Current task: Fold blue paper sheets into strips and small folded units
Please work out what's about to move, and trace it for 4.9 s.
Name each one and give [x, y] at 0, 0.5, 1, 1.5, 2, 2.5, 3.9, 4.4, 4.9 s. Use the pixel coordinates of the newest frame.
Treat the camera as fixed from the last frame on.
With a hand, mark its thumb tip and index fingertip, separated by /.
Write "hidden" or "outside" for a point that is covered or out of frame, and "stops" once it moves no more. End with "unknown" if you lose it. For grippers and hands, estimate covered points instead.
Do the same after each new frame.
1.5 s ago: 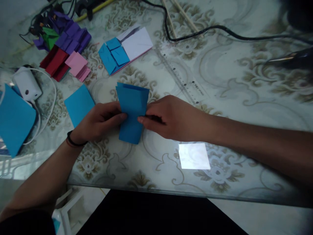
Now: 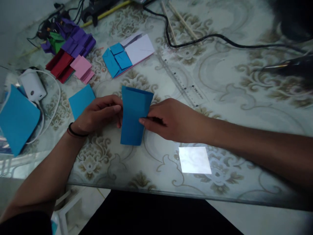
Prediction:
left hand: [122, 108]/[124, 111] [125, 114]/[129, 119] [127, 116]/[132, 118] [127, 116]/[131, 120] [128, 116]/[131, 120] [127, 116]/[133, 118] stops

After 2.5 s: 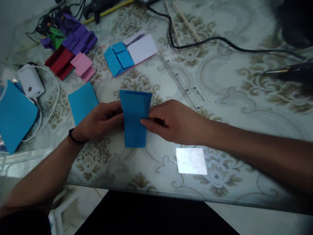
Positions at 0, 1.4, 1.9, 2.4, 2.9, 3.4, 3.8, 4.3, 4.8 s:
folded blue paper sheet: [135, 117] [136, 118] [136, 117] [136, 117] [136, 116] [136, 115] [136, 113] [137, 111] [138, 107]
right hand: [140, 122]/[160, 128] [141, 122]/[160, 128] [141, 122]/[161, 127] [141, 122]/[160, 128] [141, 122]/[161, 128] [141, 122]/[161, 128] [141, 122]/[162, 128] [141, 122]/[164, 128] [142, 121]/[167, 127]

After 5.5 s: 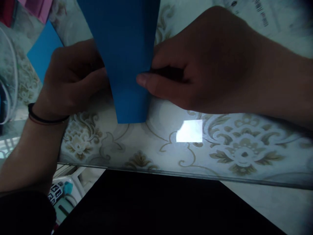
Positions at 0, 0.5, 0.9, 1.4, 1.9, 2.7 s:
right hand: [136, 79]/[179, 84] [135, 79]/[178, 85] [135, 78]/[180, 84] [144, 76]/[179, 84] [137, 76]/[175, 85] [138, 77]/[182, 84]

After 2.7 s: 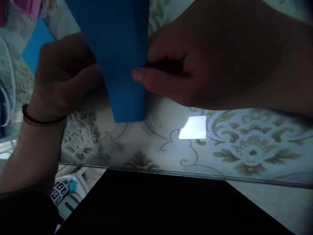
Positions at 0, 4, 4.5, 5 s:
folded blue paper sheet: [121, 55] [124, 69] [125, 70] [123, 58]
right hand: [134, 73]/[181, 79] [144, 76]/[181, 81] [151, 42]/[179, 84] [136, 73]/[179, 78]

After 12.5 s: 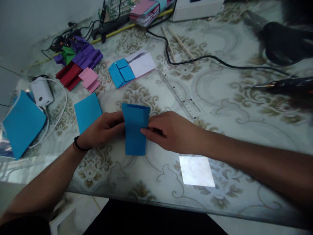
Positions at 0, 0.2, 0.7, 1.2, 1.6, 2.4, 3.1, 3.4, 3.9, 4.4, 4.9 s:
left hand: [130, 125]/[135, 126] [129, 124]/[135, 126] [130, 124]/[133, 128] [130, 125]/[134, 127] [129, 125]/[136, 125] [129, 124]/[135, 127] [129, 126]/[128, 132] stops

